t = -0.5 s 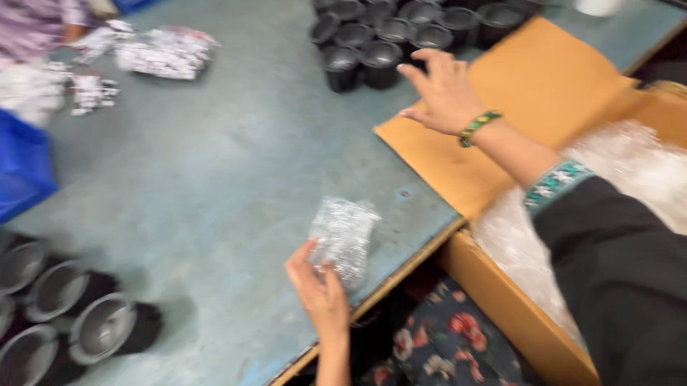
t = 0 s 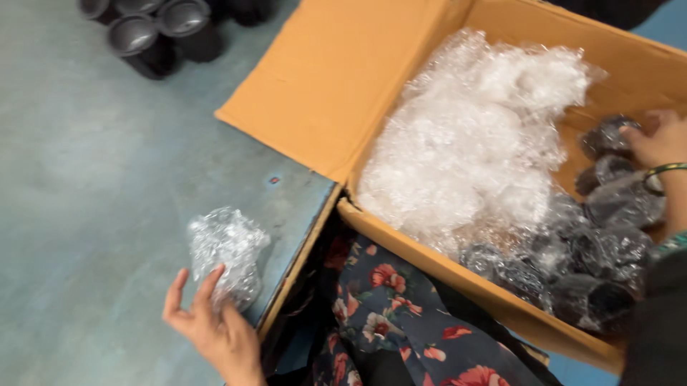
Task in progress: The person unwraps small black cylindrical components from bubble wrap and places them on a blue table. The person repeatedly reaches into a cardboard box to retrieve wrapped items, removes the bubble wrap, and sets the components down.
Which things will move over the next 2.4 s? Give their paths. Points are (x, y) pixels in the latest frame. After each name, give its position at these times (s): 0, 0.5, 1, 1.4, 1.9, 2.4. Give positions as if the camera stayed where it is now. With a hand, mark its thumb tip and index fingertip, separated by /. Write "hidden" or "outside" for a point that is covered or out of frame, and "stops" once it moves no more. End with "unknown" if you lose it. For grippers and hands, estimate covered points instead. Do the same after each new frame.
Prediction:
crumpled clear plastic wrap: (228, 255) (243, 259) (188, 330) (203, 354) (209, 380) (209, 380)
black cylindrical component in plastic wrap: (612, 137) (593, 151) (477, 126) (345, 97) (197, 302) (209, 295)
left hand: (222, 301)/(217, 267) (233, 286)/(237, 284) (202, 315)/(190, 326) (200, 322)/(185, 327) (241, 298)/(165, 298) (247, 300)/(171, 299)
right hand: (606, 122)/(650, 103) (534, 153)/(559, 126) (441, 153)/(443, 132) (344, 162)/(338, 142) (215, 337)/(196, 339) (241, 301)/(228, 300)

